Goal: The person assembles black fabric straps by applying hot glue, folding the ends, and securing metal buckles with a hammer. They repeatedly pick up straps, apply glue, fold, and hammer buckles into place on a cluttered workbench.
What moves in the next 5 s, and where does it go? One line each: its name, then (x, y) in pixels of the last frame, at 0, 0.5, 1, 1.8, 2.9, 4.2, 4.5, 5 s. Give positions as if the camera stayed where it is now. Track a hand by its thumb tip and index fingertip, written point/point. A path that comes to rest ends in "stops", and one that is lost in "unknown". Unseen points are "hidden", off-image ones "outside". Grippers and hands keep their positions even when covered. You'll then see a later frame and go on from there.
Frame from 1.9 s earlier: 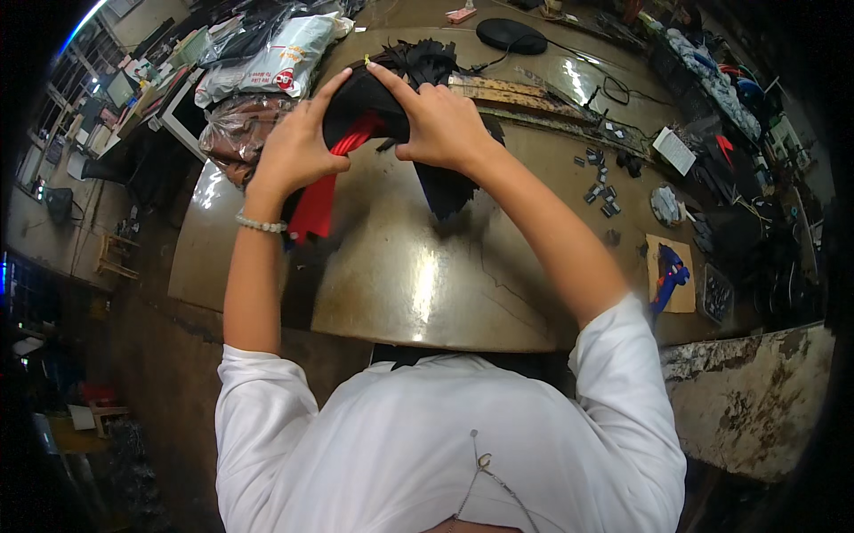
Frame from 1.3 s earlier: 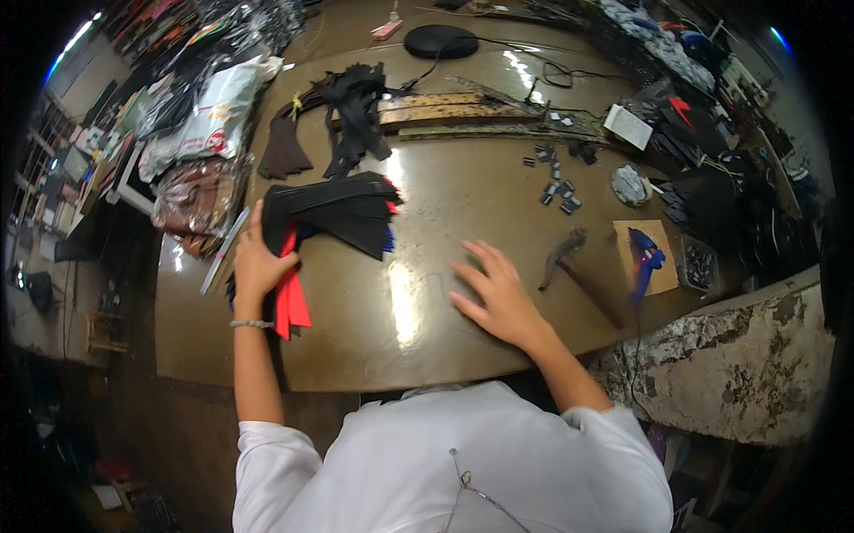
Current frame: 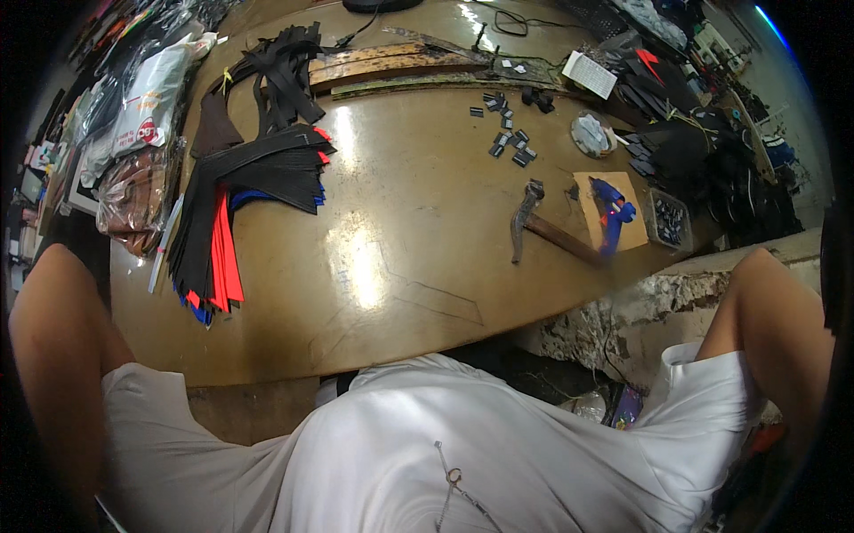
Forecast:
round container of white labels: (592, 135) (592, 135) (592, 135) (602, 128) (428, 124) stops
left hand: (337, 506)/(380, 443) (330, 492)/(354, 415) (271, 441)/(266, 349) unknown

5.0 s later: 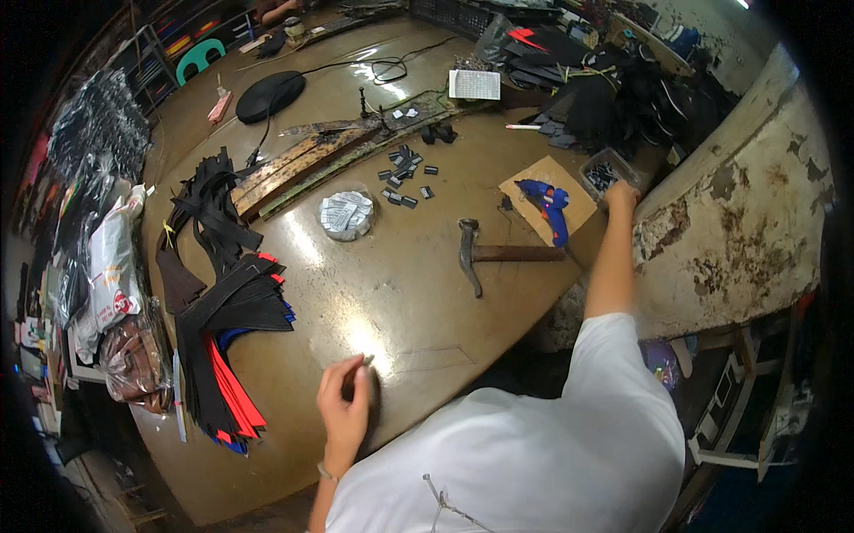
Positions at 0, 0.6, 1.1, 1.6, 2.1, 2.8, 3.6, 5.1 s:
clear rectangular tub of small black pieces: (610, 176) (555, 129) (423, 167) (408, 188) (408, 188) (408, 188) (406, 183) (411, 189)
handful of small black and grey pieces: (404, 176) (403, 160) (405, 169) (407, 182) (384, 178) hidden hidden hidden
left hand: (366, 371)/(363, 359) (454, 171)/(420, 145) (441, 228)/(428, 229) (423, 182)/(405, 189) (398, 179)/(393, 167) (310, 394)/(317, 391) (347, 241)/(341, 217) unknown
right hand: (615, 190)/(621, 188) (588, 145)/(582, 127) (455, 161)/(446, 145) (479, 216)/(473, 198) (393, 313)/(379, 293) (419, 237)/(416, 227) (430, 230)/(414, 217) (512, 269)/(513, 243)

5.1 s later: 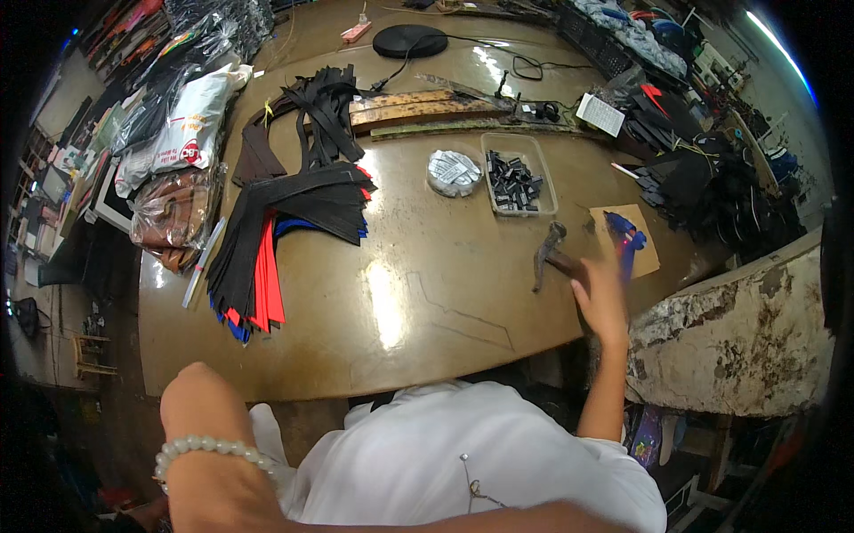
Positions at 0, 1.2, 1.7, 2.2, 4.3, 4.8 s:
stack of black, red and blue V-shaped fabric pieces: (276, 203) (279, 210) (264, 249) (261, 231) stops
wooden-handled hammer: (566, 265) (587, 243) stops
bundle of narrow black straps: (328, 113) (328, 113) (328, 113) (328, 113) (392, 116) (391, 125)
left hand: outside (287, 248)/(235, 196) (266, 294)/(221, 239) (262, 276)/(223, 210) (397, 150)/(362, 122) (371, 172)/(365, 176)
right hand: (572, 285)/(582, 262) (589, 259)/(602, 248) stops

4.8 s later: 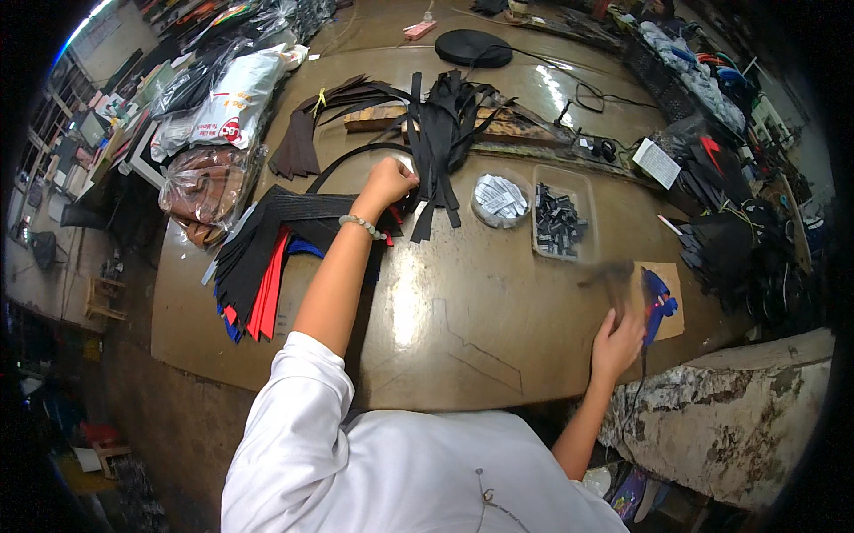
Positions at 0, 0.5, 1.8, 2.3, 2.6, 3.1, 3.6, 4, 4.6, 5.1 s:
single narrow black strap: (367, 148) (364, 162) (414, 305) (413, 302) stops
blue hot glue gun: (659, 302) (659, 302) (654, 300) (650, 263) (477, 311) (470, 298) (675, 253) (672, 296) (666, 306) (666, 306)
black V-shaped fabric piece: hidden hidden hidden hidden hidden hidden hidden (286, 201) (407, 308) (416, 315)
left hand: (416, 181)/(409, 184) (377, 173)/(382, 183) (419, 409)/(417, 382) (419, 408)/(417, 381) (420, 409)/(416, 382) (418, 410)/(418, 383) (366, 359)/(359, 334) (278, 224)/(257, 207) (394, 322)/(391, 297) (403, 320)/(394, 315)
right hand: (614, 311)/(628, 303) (617, 312)/(625, 303) (626, 300)/(637, 313) (632, 274)/(649, 261) (469, 328)/(484, 293) (464, 313)/(476, 278) (665, 254)/(684, 259) (661, 312)/(674, 312) (412, 311)/(415, 291) (428, 315)/(431, 306)

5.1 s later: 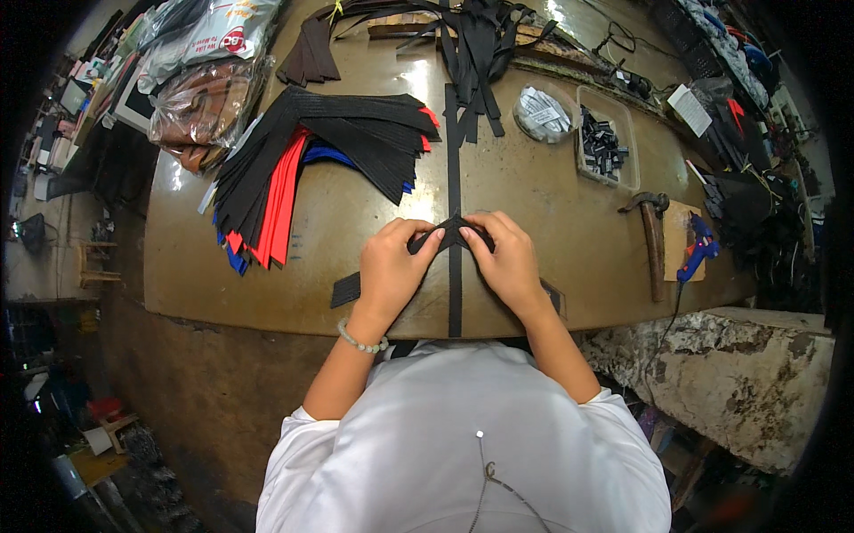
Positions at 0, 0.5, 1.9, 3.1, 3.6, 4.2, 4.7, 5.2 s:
blue hot glue gun: (699, 245) (699, 245) (699, 245) (575, 221) (510, 205) (658, 209) (705, 263) (705, 263)
left hand: (438, 237)/(427, 231) (434, 232)/(423, 214) (333, 433)/(334, 421) (427, 254)/(429, 239) stops
right hand: (466, 231)/(468, 221) (487, 253)/(481, 216) (598, 438)/(595, 433) (576, 236)/(590, 208) (499, 226)/(524, 189) (646, 222)/(653, 212) (642, 180)/(645, 178) (610, 156)/(616, 154)

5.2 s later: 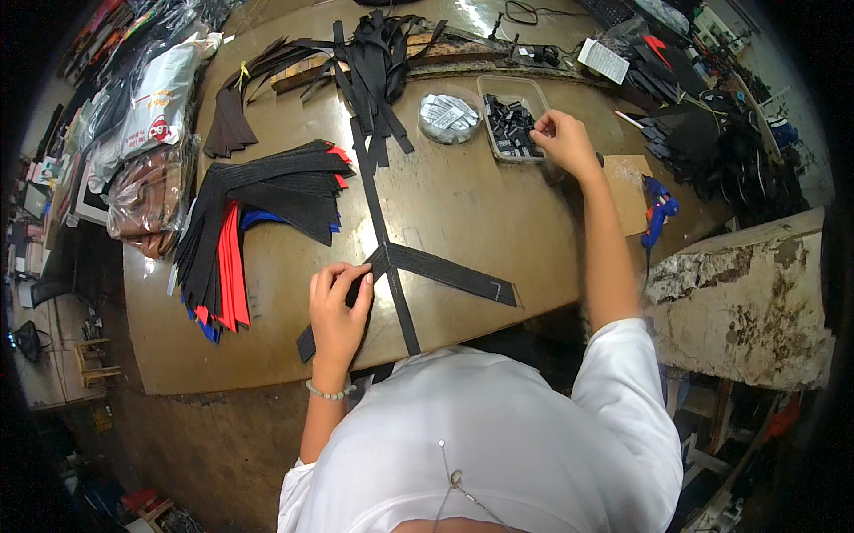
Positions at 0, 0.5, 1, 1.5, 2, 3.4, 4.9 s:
wooden-handled hammer: (587, 199) (587, 199) (587, 199) (587, 199) (587, 199) (587, 199) (411, 282)
small black label: (536, 135) (440, 242) (402, 259) (404, 257) (406, 257) (402, 262) (400, 264)
left hand: (367, 281)/(365, 271) (374, 287)/(371, 278) (376, 287)/(373, 277) (398, 343)/(395, 317) (394, 297)/(388, 271) (398, 270)/(391, 245) (362, 298)/(359, 288)
right hand: (532, 134)/(537, 130) (457, 242)/(454, 233) (410, 261)/(410, 244) (400, 264)/(404, 246) (403, 266)/(404, 247) (418, 254)/(403, 239) (436, 290)/(456, 286)

